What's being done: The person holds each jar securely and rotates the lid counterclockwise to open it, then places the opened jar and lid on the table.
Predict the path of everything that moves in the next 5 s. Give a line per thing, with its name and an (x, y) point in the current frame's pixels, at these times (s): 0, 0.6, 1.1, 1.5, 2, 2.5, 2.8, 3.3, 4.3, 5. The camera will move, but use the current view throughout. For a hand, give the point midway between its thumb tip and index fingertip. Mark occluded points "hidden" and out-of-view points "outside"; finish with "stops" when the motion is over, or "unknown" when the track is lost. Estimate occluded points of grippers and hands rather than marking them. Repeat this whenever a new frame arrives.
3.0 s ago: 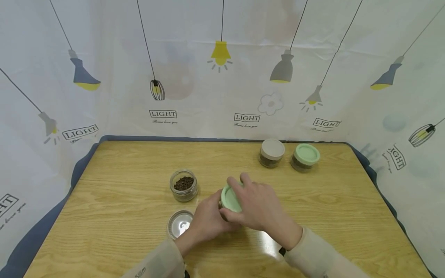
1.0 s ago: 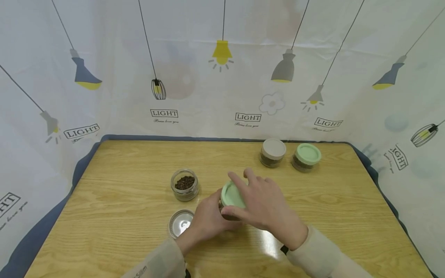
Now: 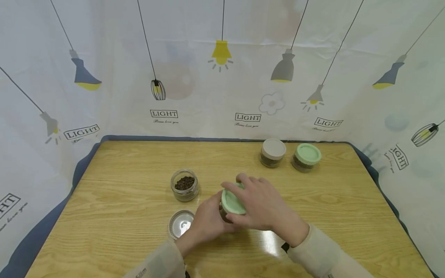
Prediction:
tall glass jar with dark contents: (230, 211) (231, 211) (231, 211) (231, 212) (231, 208) (231, 200) (229, 195) (227, 186) (224, 180) (223, 181)
mint green lid: (236, 199) (236, 199) (236, 198) (236, 195) (243, 190) (252, 192) (256, 194) (259, 199) (255, 211) (254, 212)
left hand: (238, 204) (240, 204) (239, 205) (239, 206) (237, 202) (235, 198) (233, 195) (229, 185) (226, 179) (223, 179)
right hand: (225, 196) (227, 197) (225, 197) (224, 194) (231, 188) (239, 189) (243, 190) (246, 194) (243, 207) (242, 207)

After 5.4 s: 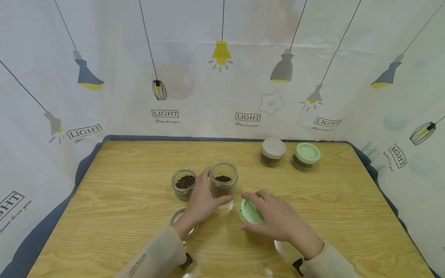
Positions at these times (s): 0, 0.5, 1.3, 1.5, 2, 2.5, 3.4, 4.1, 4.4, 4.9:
mint green lid: (252, 212) (248, 215) (232, 218) (228, 220) stops
left hand: (222, 178) (215, 181) (206, 183) (206, 183) (204, 184) (206, 184) (221, 206) (257, 207) (262, 205) (262, 206)
right hand: (241, 207) (238, 210) (227, 215) (224, 216) (224, 216) (226, 217) (259, 204) (282, 193) (282, 178) (277, 160)

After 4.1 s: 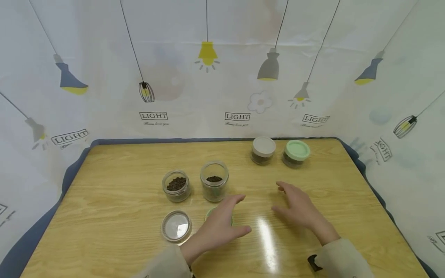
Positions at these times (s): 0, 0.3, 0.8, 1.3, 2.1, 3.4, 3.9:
short glass jar with gray top: (262, 155) (262, 155) (262, 155) (262, 156) (262, 157) (268, 173) (267, 190)
gray lid: (264, 145) (264, 145) (264, 145) (263, 146) (263, 147) (270, 163) (269, 179)
right hand: (273, 191) (273, 176) (267, 159) (263, 154) (261, 152) (265, 166) (264, 182)

